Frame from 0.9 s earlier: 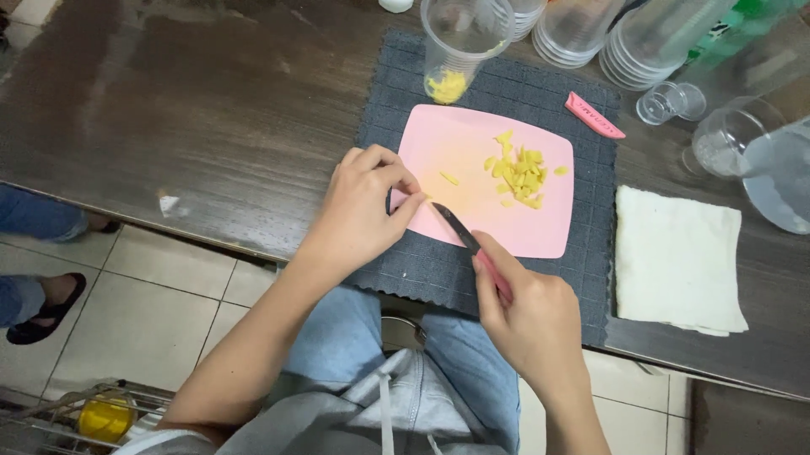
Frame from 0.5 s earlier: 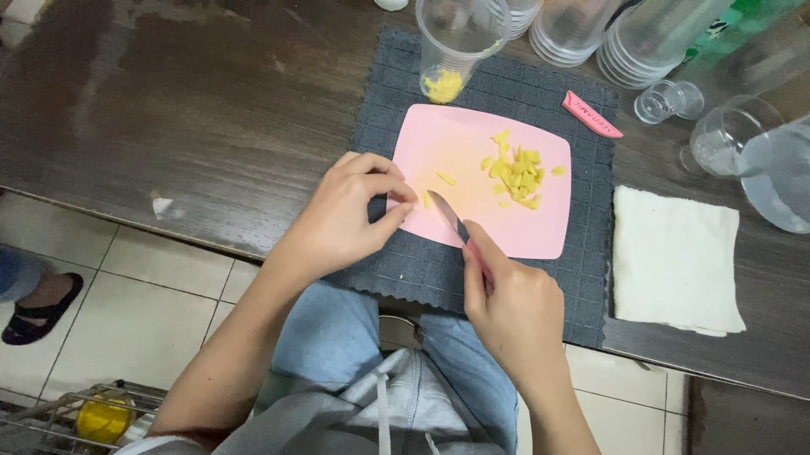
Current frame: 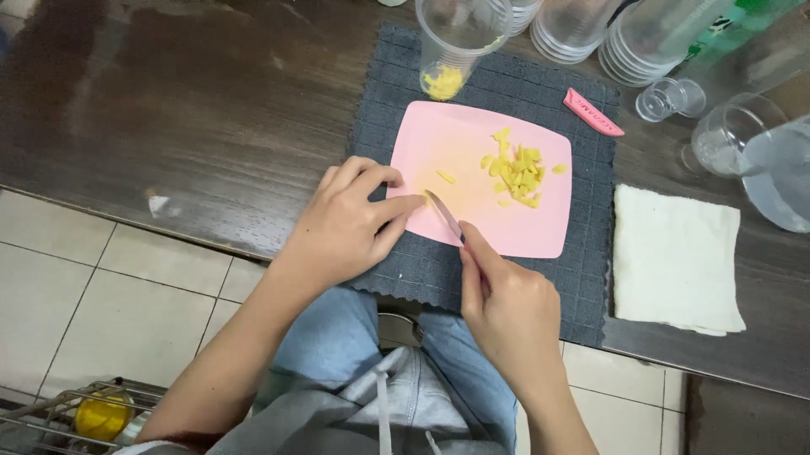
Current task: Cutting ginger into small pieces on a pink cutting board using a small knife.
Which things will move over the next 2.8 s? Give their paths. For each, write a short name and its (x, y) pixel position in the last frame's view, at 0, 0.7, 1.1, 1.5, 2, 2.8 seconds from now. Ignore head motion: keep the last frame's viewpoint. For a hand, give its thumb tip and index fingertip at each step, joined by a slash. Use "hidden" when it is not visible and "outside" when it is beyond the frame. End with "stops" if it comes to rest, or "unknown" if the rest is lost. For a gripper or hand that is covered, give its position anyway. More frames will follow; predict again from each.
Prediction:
right hand: (468, 258)/(462, 230) (471, 264)/(456, 227) (476, 275)/(460, 235) (474, 265)/(464, 228) (467, 260)/(460, 226) (484, 279)/(476, 245)

